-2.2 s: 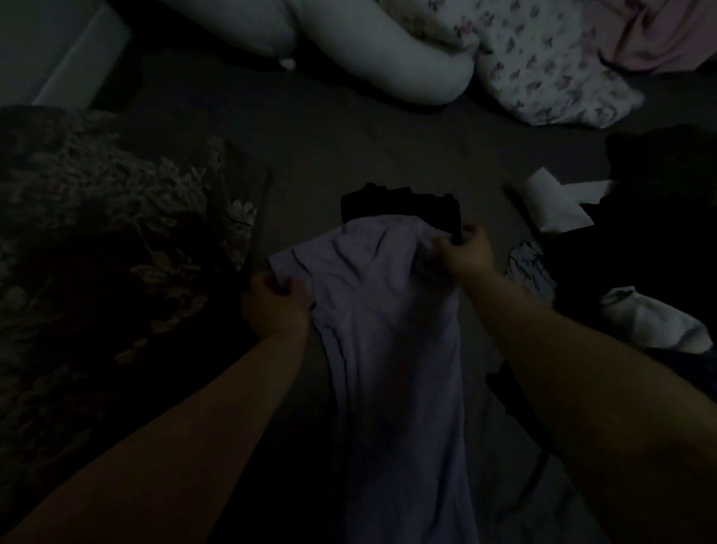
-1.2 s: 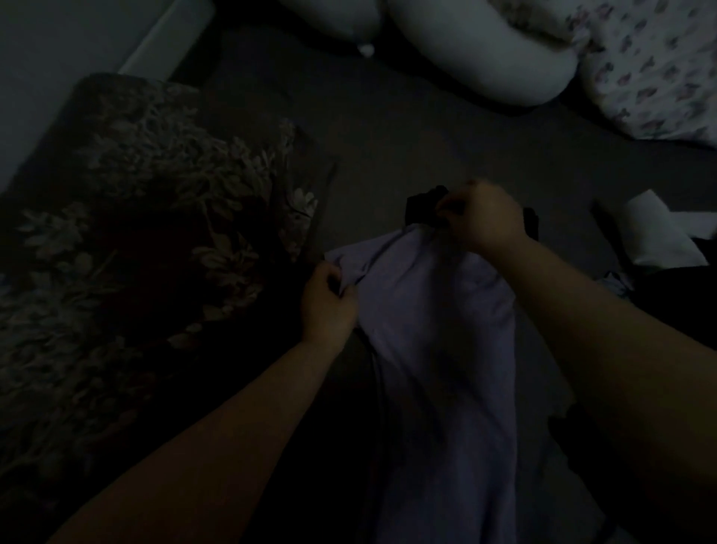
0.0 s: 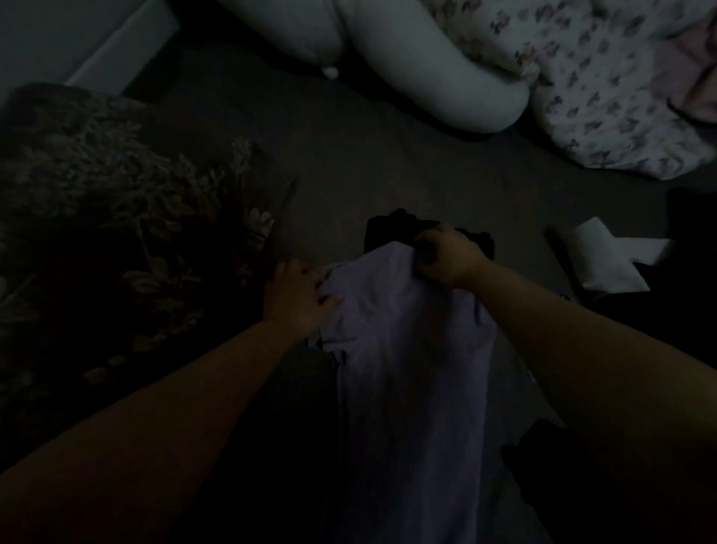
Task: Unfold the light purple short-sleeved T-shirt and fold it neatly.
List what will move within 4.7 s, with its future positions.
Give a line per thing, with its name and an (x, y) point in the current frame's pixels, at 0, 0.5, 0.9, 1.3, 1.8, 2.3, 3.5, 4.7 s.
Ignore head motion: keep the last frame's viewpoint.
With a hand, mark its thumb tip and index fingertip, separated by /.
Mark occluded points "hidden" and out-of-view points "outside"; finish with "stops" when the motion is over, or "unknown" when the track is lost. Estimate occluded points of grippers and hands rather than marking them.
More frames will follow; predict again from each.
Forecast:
light purple T-shirt: (410, 398) (403, 395) (404, 401) (410, 409) (405, 411) (416, 467) outside outside
left hand: (341, 293)/(324, 273) (306, 270)/(305, 271) (333, 297)/(319, 298) (447, 315)/(425, 287) (418, 286)/(389, 247) (418, 353)/(399, 351) (400, 507)/(377, 438) outside
right hand: (417, 262)/(414, 241) (417, 250)/(424, 227) (447, 269)/(473, 253) (468, 262)/(490, 251) (472, 275)/(475, 275) (509, 369)/(503, 363) (484, 493)/(488, 472) outside

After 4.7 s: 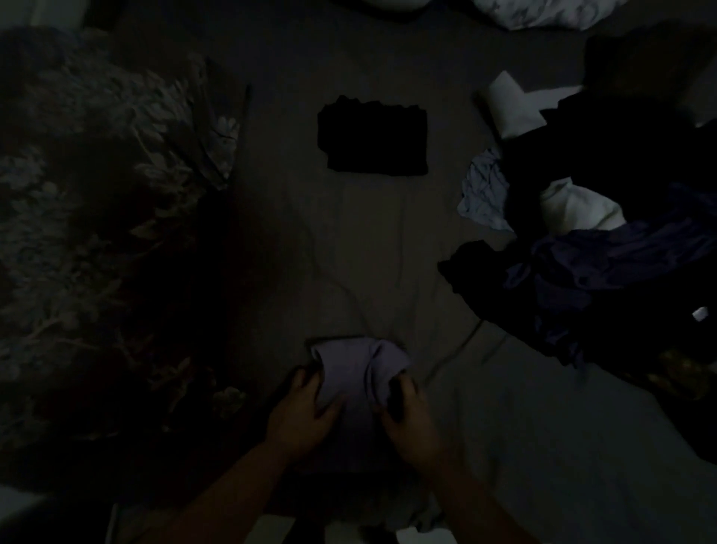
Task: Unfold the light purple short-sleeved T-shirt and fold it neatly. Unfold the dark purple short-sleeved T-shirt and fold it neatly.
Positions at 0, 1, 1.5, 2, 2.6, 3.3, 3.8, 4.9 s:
light purple T-shirt: (356, 404) (382, 135) (384, 103) (367, 156) (376, 159) stops
folded black garment: (373, 137) (373, 137) (373, 137) (387, 155) (388, 161) (383, 153) stops
dark purple T-shirt: (605, 264) (605, 264) (605, 264) (605, 264) (605, 264) (605, 264) (593, 253) (377, 388)
left hand: (343, 396)/(328, 360) (349, 133)/(329, 130) (382, 90)/(385, 96) (334, 129)/(343, 144) (365, 141)/(366, 127) (403, 194)/(403, 167) (575, 317)/(567, 253) (391, 357)/(383, 302)
right hand: (373, 404)/(385, 371) (403, 143)/(428, 128) (389, 89)/(393, 83) (375, 188)/(355, 162) (412, 137)/(422, 113) (517, 223)/(541, 186) (624, 261)/(615, 258) (403, 305)/(399, 326)

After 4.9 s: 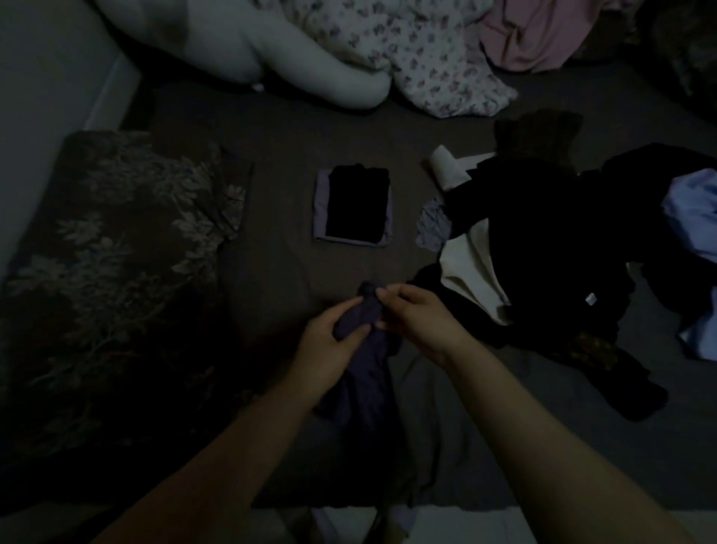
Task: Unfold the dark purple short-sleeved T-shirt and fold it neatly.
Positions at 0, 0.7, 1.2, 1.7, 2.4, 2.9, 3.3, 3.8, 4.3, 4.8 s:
dark purple T-shirt: (364, 365) (345, 336) (353, 354) (339, 356) (341, 329) (376, 314) (373, 306) (403, 295) (422, 299) (418, 281)
left hand: (370, 325)/(362, 292) (313, 340)/(303, 316) (357, 319)/(367, 335) (354, 326)/(358, 318) (324, 289)/(332, 296) (371, 352)/(357, 334) (335, 291)/(343, 285) (382, 319)/(363, 299) (296, 298)/(284, 313) (293, 200)/(283, 230)
right hand: (375, 291)/(373, 304) (408, 304)/(401, 299) (376, 359)/(356, 318) (365, 348)/(357, 321) (408, 283)/(412, 291) (394, 250)/(392, 265) (439, 255)/(431, 258) (407, 270)/(417, 259) (560, 197)/(549, 171) (582, 199)/(631, 186)

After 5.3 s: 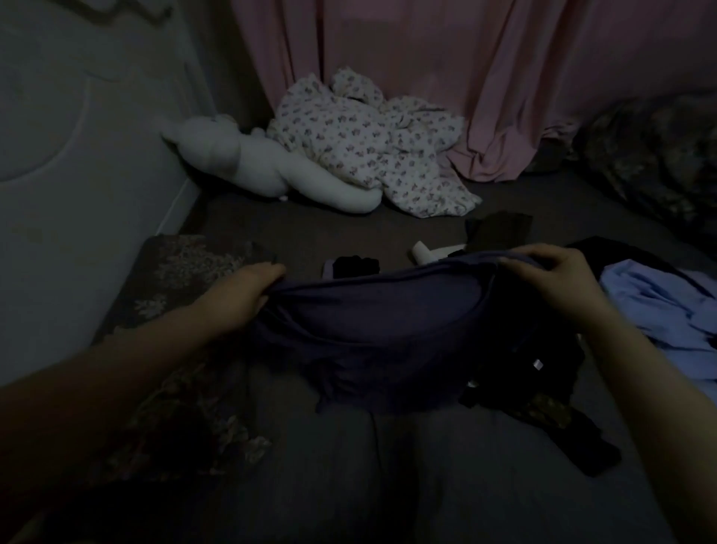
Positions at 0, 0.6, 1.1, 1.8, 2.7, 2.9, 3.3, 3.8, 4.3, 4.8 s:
dark purple T-shirt: (387, 334) (376, 321) (373, 333) (339, 357) (351, 371) (346, 373) (350, 375) (347, 369) (344, 365) (332, 370)
left hand: (268, 296)/(281, 276) (274, 262)/(273, 269) (266, 273)/(275, 263) (287, 265)/(271, 275) (319, 316)/(311, 301) (388, 371)/(388, 354) (427, 360)/(415, 338) (330, 344)/(331, 342) (315, 332)/(316, 331) (275, 363)/(248, 362)
right hand: (500, 262)/(499, 257) (524, 248)/(517, 237) (492, 265)/(488, 263) (425, 273)/(428, 276) (402, 295)/(408, 288) (425, 326)/(438, 334) (439, 327)/(440, 335) (368, 310)/(368, 310) (367, 308)/(387, 296) (320, 344)/(313, 331)

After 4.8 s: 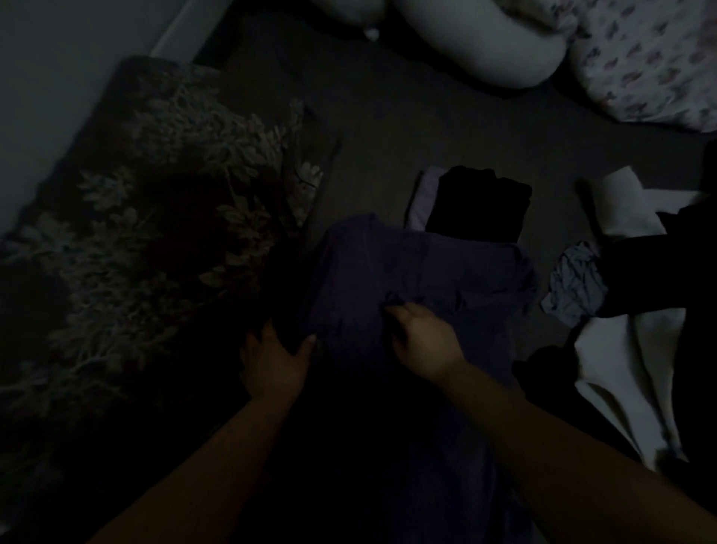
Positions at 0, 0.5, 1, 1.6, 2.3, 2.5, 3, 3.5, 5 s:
dark purple T-shirt: (403, 376) (402, 379) (417, 382) (425, 372) (424, 383) (421, 391) (424, 399) (430, 409) (425, 391)
left hand: (310, 336)/(267, 319) (320, 303)/(333, 312) (372, 300)/(369, 282) (381, 247)/(370, 237) (366, 447)/(341, 387) (329, 491)/(315, 437) outside/(362, 523) outside/(363, 500) outside
right hand: (392, 325)/(383, 296) (330, 296)/(326, 308) (426, 292)/(408, 300) (494, 277)/(490, 279) (492, 500)/(531, 477) (500, 526)/(516, 509) outside/(449, 537) outside/(443, 525) outside

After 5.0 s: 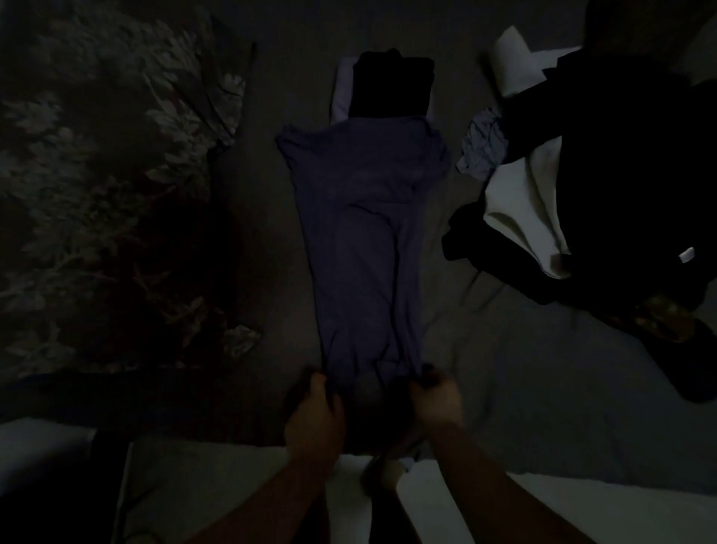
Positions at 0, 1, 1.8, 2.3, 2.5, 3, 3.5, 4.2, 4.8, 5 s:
dark purple T-shirt: (367, 247) (369, 266) (375, 266) (366, 262) (365, 260) (366, 253) (364, 187) (368, 207) (374, 327) (375, 313)
left hand: (332, 389)/(316, 369) (318, 384)/(308, 363) (398, 422)/(401, 382) (360, 450)/(366, 442) (323, 377)/(302, 370) (342, 376)/(336, 378) (309, 123)/(322, 132) (323, 248)/(312, 248) (326, 396)/(318, 387) (329, 348)/(323, 340)
right hand: (411, 379)/(418, 377) (502, 396)/(503, 406) (482, 388)/(477, 392) (375, 409)/(376, 394) (404, 380)/(422, 363) (406, 370)/(409, 364) (418, 119)/(416, 132) (413, 254)/(412, 262) (437, 370)/(425, 372) (445, 336)/(444, 356)

